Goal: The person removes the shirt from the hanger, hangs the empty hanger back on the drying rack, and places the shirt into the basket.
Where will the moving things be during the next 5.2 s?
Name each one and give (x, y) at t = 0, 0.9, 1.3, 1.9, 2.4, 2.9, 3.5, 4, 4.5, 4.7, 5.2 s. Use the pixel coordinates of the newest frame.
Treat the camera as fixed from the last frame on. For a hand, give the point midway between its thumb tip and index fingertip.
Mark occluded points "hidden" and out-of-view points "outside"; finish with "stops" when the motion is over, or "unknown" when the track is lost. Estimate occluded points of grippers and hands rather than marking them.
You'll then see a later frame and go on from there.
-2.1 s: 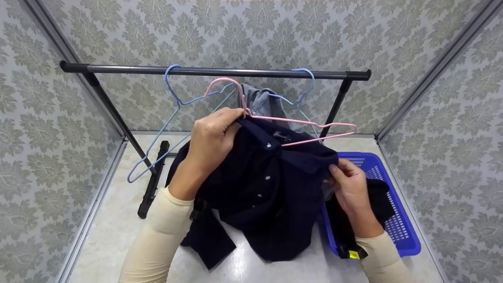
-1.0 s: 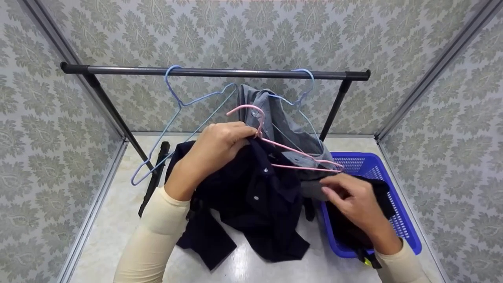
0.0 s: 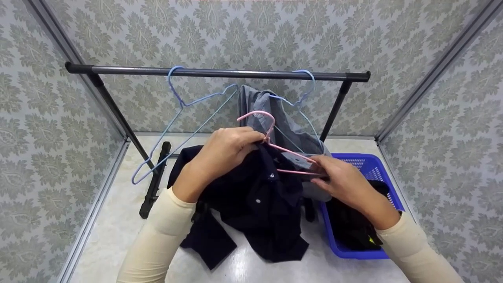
navy button-up shirt: (245, 197) (243, 196) (239, 200) (233, 205) (231, 207) stops
pink wire hanger: (270, 153) (282, 147) (299, 153) (319, 156) (316, 153) (312, 154) (304, 153) (299, 150) (296, 146) (294, 142) (284, 141)
left hand: (257, 141) (239, 136) (229, 142) (224, 157) (224, 171) (223, 181) (218, 167) (210, 145) (175, 100) (161, 82) (159, 73)
right hand: (306, 170) (323, 174) (340, 179) (357, 186) (352, 185) (346, 185) (339, 185) (335, 183) (333, 180) (330, 180) (322, 179)

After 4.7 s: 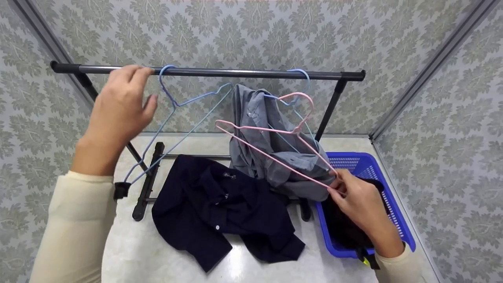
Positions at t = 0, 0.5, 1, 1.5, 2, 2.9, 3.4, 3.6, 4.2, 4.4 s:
pink wire hanger: (289, 142) (280, 141) (276, 134) (266, 124) (276, 119) (253, 112) (235, 117) (230, 117) (211, 119) (205, 119)
left hand: (152, 82) (149, 72) stops
right hand: (325, 180) (318, 179) (311, 174) (305, 163) (313, 161) (291, 146) (272, 151) (264, 153) (242, 153) (237, 152)

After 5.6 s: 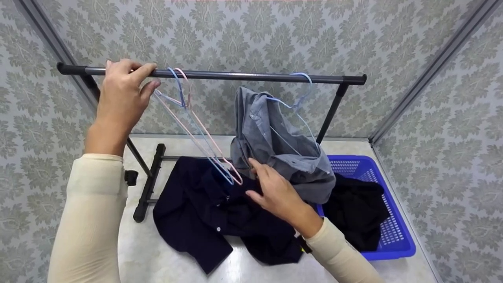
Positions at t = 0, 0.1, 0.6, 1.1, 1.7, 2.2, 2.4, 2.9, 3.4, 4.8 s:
navy button-up shirt: (226, 211) (226, 211) (226, 211) (226, 211) (228, 210) (229, 212) (231, 211) (236, 210) (239, 210) (251, 204)
left hand: (156, 74) (155, 74) (150, 115) (169, 173) (195, 186) (202, 187) (205, 185) (212, 182) (219, 185) (248, 183)
right hand: (245, 173) (248, 174) (260, 182) (264, 207) (263, 216) (265, 216) (264, 213) (264, 206) (257, 193) (259, 182)

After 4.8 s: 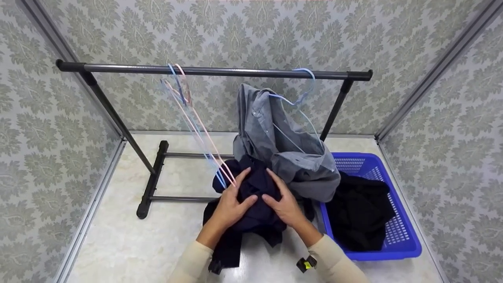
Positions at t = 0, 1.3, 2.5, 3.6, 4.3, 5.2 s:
navy button-up shirt: (253, 203) (284, 207) (346, 202) (388, 198) (368, 203) (364, 207)
left hand: (250, 181) (282, 195) (344, 199) (395, 196) (373, 198) (337, 229)
right hand: (261, 181) (297, 193) (357, 190) (417, 188) (382, 185) (377, 182)

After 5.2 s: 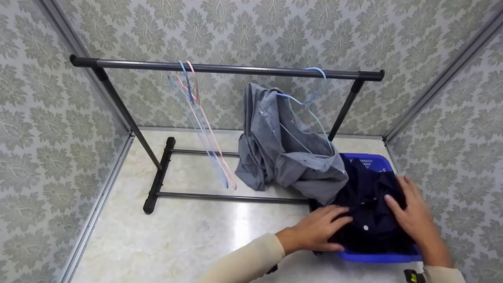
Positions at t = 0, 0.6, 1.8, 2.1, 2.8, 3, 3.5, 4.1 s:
left hand: (343, 230) (326, 219) (351, 211) (323, 217) (259, 207) (250, 205) (244, 203) (234, 202)
right hand: (385, 184) (359, 195) stops

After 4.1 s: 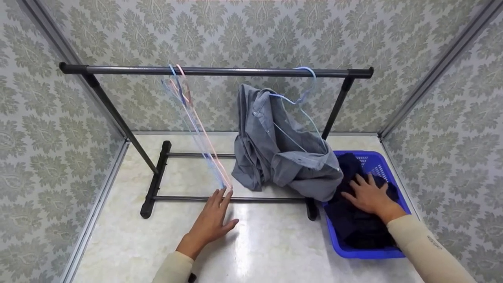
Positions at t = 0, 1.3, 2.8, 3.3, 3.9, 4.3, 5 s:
left hand: (231, 203) (226, 203) (218, 204) (221, 203) (217, 205) stops
right hand: (339, 185) (332, 167) (335, 178) (330, 203) (330, 209) (345, 191) (345, 187)

